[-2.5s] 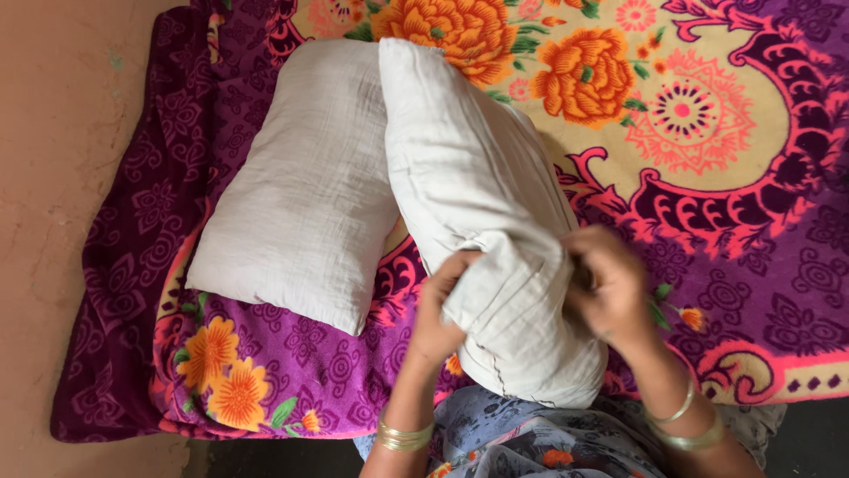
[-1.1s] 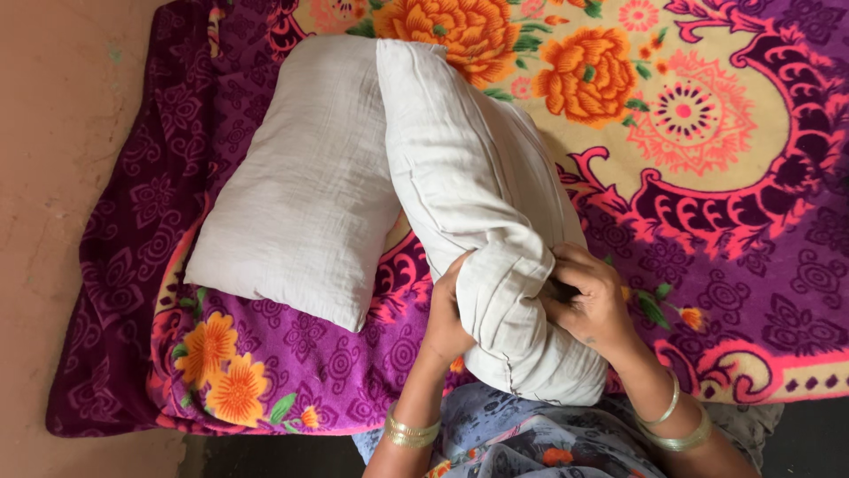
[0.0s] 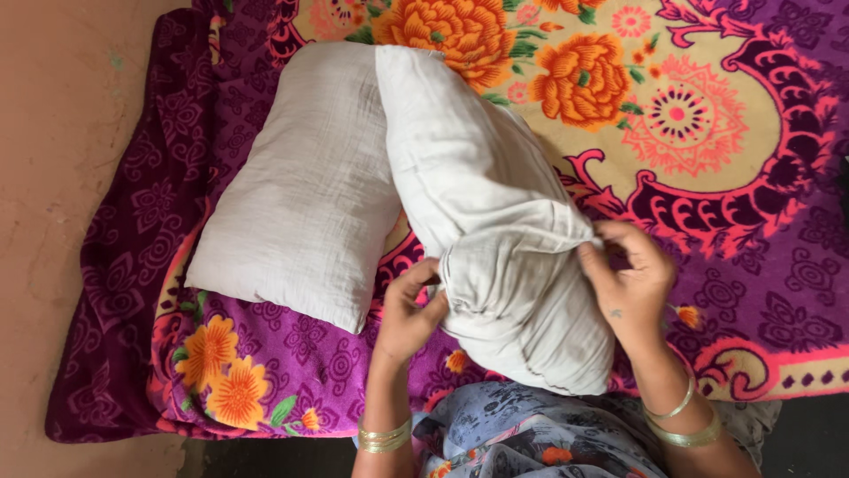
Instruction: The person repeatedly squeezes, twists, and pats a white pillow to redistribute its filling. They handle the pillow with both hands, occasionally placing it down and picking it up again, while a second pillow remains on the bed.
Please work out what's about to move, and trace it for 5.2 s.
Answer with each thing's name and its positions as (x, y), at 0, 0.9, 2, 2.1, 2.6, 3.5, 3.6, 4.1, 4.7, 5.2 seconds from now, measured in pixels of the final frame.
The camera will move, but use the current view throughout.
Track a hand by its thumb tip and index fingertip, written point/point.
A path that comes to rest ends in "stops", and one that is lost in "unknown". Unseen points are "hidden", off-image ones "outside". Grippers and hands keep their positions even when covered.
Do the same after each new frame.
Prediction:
white pillow with stitched stripes: (494, 219) (489, 223) (494, 222) (484, 228) (478, 216) (479, 219) (478, 219) (513, 207) (604, 202) (582, 197)
left hand: (459, 299)/(459, 274) (440, 285)/(437, 269) (414, 318)/(409, 300) (403, 317)/(408, 299) (446, 261)/(429, 234) (476, 288)/(467, 249) (458, 285)/(451, 252) (492, 218)/(484, 191) (607, 235)/(605, 192) (452, 129)/(447, 155)
right hand: (585, 248)/(591, 237) (587, 255)/(603, 237) (616, 244)/(626, 242) (609, 252)/(619, 234) (515, 287)/(529, 246) (536, 271)/(560, 249) (562, 254)/(594, 235) (615, 250)/(637, 234) (722, 305)/(778, 293) (564, 321)/(561, 266)

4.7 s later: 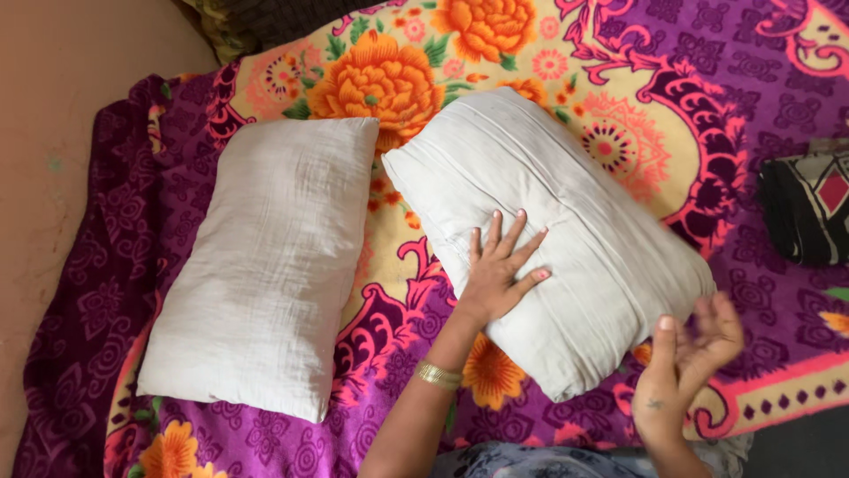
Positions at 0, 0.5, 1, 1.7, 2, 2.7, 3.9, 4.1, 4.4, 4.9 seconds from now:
white pillow with stitched stripes: (547, 239) (531, 231) (582, 229) (559, 195) (572, 195) (568, 214) stops
plain white pillow: (265, 266) (265, 266) (265, 266) (265, 266) (265, 266) (296, 229) (124, 360) (112, 361) stops
black patterned pillowcase: (809, 206) (809, 206) (809, 206) (809, 206) (809, 206) (809, 206) outside outside (547, 392) (419, 350)
left hand: (553, 271)/(547, 229) (401, 179)/(402, 200) (367, 99)/(350, 77) (375, 285)/(402, 294) (561, 250)/(545, 204) (353, 259)/(301, 220) (263, 322)/(240, 288) (360, 333)/(347, 296) (430, 374)/(421, 295) (394, 351)/(371, 325)
right hand: (665, 331)/(713, 312) (529, 358)/(515, 306) (824, 246)/(828, 201) (772, 170)/(756, 164) (584, 200)/(595, 167) (747, 261)/(820, 229) outside outside (618, 283)/(609, 213) (448, 324)/(453, 295)

